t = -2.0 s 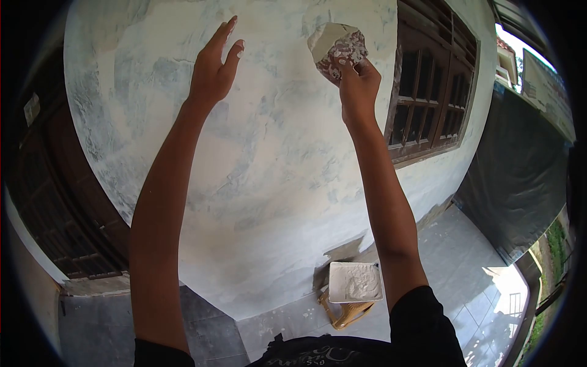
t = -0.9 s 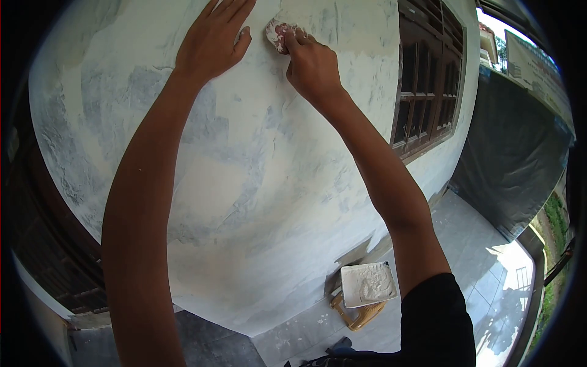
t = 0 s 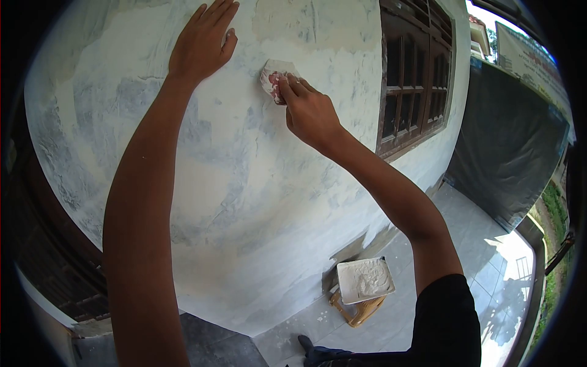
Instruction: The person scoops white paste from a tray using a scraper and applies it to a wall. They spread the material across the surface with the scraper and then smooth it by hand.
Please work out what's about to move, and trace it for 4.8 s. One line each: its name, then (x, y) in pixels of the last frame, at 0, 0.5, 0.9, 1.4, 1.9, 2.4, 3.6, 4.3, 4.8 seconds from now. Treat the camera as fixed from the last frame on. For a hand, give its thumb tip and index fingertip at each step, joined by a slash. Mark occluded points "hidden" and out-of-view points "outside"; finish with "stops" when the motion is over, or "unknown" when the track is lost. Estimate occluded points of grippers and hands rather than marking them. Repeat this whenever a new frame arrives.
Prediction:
paste-covered red scraper: (277, 81) (288, 42) (310, 10) (302, 68) (306, 68) (297, 14) (313, 22) (308, 78) (303, 25)
right hand: (296, 96)/(287, 77) (306, 59)/(298, 40) (325, 26)/(313, 9) (320, 81)/(310, 61) (318, 83)/(312, 61) (315, 31)/(305, 12) (325, 46)/(322, 20) (328, 93)/(316, 68) (310, 49)/(313, 28)

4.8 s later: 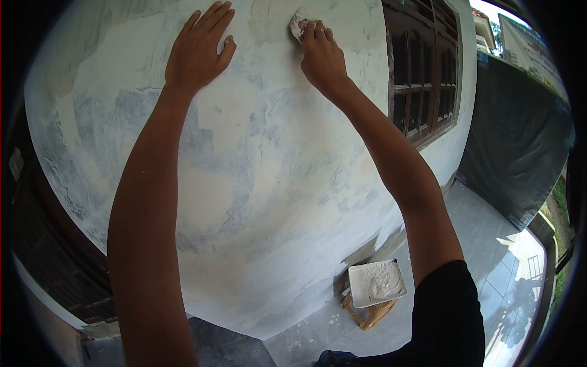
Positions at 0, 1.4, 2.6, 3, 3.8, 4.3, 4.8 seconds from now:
paste-covered red scraper: (303, 26) (290, 1) (312, 38) (305, 12) (303, 25) (327, 12) (276, 118)
left hand: (224, 39)/(227, 12) (221, 34)/(231, 10) (210, 28)/(219, 7) stops
right hand: (312, 50)/(313, 28) (304, 22)/outside (328, 63)/(320, 32) (312, 34)/(313, 11) (311, 48)/(310, 26) (342, 35)/(334, 7) (295, 130)/(289, 104)

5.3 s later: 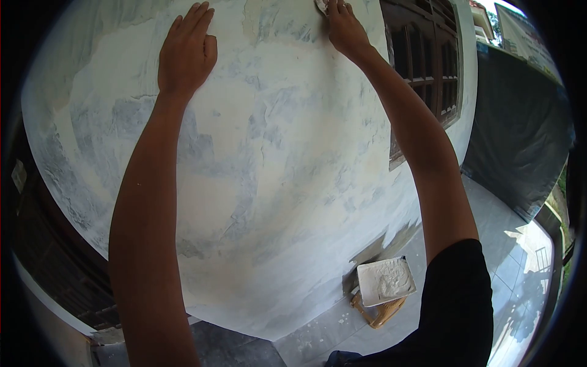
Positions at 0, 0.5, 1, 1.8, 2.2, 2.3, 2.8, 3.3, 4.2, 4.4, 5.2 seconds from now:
paste-covered red scraper: (324, 5) (326, 28) (310, 68) (312, 76) (291, 14) outside (302, 103) (309, 6) (312, 40) (295, 101) (304, 40)
right hand: (340, 25)/(332, 1) (342, 57)/(337, 23) (323, 91)/(319, 64) (323, 100)/(321, 72) (313, 37)/(305, 5) (300, 18)/outside (333, 120)/(316, 87) (327, 26)/(315, 4) (325, 66)/(315, 38) (325, 121)/(307, 88) (325, 63)/(312, 36)

